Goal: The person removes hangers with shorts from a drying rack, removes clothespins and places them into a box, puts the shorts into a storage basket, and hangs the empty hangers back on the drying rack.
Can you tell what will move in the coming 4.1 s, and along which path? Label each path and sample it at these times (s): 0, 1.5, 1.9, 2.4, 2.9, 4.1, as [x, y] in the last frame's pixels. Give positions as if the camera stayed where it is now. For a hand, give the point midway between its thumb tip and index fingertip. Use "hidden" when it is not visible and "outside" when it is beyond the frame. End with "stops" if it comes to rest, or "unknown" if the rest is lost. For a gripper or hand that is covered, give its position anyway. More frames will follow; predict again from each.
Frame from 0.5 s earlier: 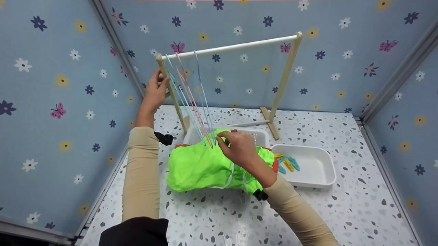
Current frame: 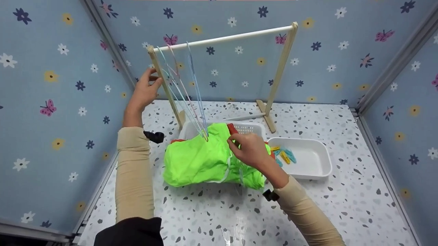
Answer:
neon green shorts: [211, 159] [215, 158] [216, 158] [221, 152] stops
left hand: [156, 71] [175, 167] [179, 165] [183, 149] [189, 150] [185, 149]
right hand: [223, 139] [242, 167] [244, 159] [253, 140] [252, 140] [242, 158]

